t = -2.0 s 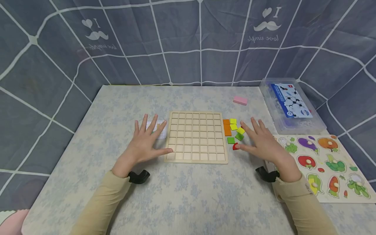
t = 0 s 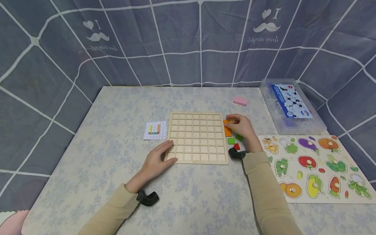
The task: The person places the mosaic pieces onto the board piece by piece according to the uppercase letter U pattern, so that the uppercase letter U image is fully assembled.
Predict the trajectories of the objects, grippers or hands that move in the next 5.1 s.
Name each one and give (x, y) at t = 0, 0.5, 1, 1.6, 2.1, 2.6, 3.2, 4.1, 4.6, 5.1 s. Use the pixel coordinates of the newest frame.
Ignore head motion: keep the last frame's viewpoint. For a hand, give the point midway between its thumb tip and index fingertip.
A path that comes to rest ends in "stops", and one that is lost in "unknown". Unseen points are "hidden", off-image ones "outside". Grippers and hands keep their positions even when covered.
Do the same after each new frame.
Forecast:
orange square tile: (226, 122) (226, 122) (227, 123) (207, 114) (186, 117) (186, 119) (192, 120) (202, 120) stops
right hand: (224, 120) (224, 121) (225, 120) (207, 112) (186, 114) (184, 115) (191, 115) (201, 114) stops

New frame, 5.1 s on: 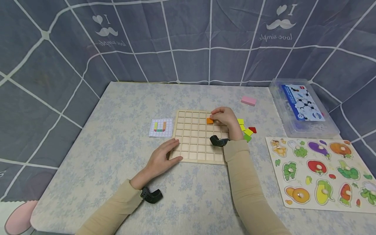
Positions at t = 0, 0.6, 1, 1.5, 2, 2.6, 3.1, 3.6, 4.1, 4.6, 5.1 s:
right hand: (209, 115) (209, 115) (214, 107) (241, 100) (237, 119) (234, 125) stops

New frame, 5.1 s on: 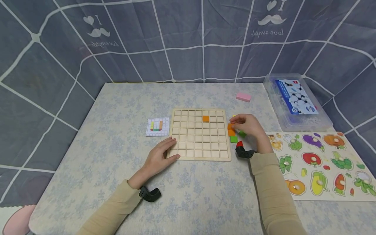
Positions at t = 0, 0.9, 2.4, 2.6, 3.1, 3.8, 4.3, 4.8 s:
orange square tile: (231, 127) (208, 123) (206, 125) stops
right hand: (230, 124) (207, 118) (212, 116) (219, 114) (230, 119) (229, 126) stops

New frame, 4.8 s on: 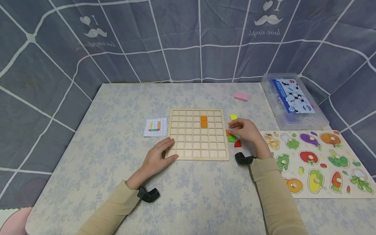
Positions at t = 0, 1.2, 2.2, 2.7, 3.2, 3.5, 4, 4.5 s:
orange square tile: (229, 133) (229, 132) (220, 128) (205, 130) stops
right hand: (227, 128) (228, 131) (219, 127) (205, 127) (203, 127) (204, 127) (215, 117) (238, 113)

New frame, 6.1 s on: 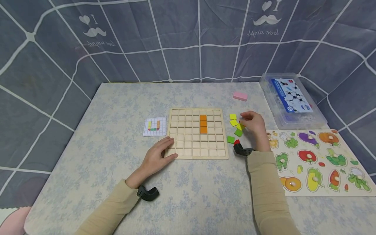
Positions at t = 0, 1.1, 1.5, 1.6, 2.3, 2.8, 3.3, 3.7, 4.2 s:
red quarter-circle tile: (243, 123) (239, 121) (239, 121) (239, 121) (224, 119) (207, 133) (203, 137) stops
right hand: (240, 119) (239, 120) (239, 121) (239, 121) (222, 119) (205, 132) (201, 135) (201, 135) (210, 125)

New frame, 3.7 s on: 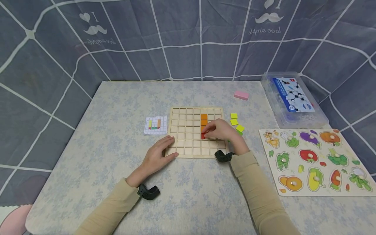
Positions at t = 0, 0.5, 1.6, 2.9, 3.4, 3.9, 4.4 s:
green square tile: (231, 138) (231, 138) (231, 138) (231, 138) (231, 138) (232, 138) (219, 133)
right hand: (201, 134) (210, 124) (233, 129) (229, 136) (229, 138) (229, 138) (217, 133)

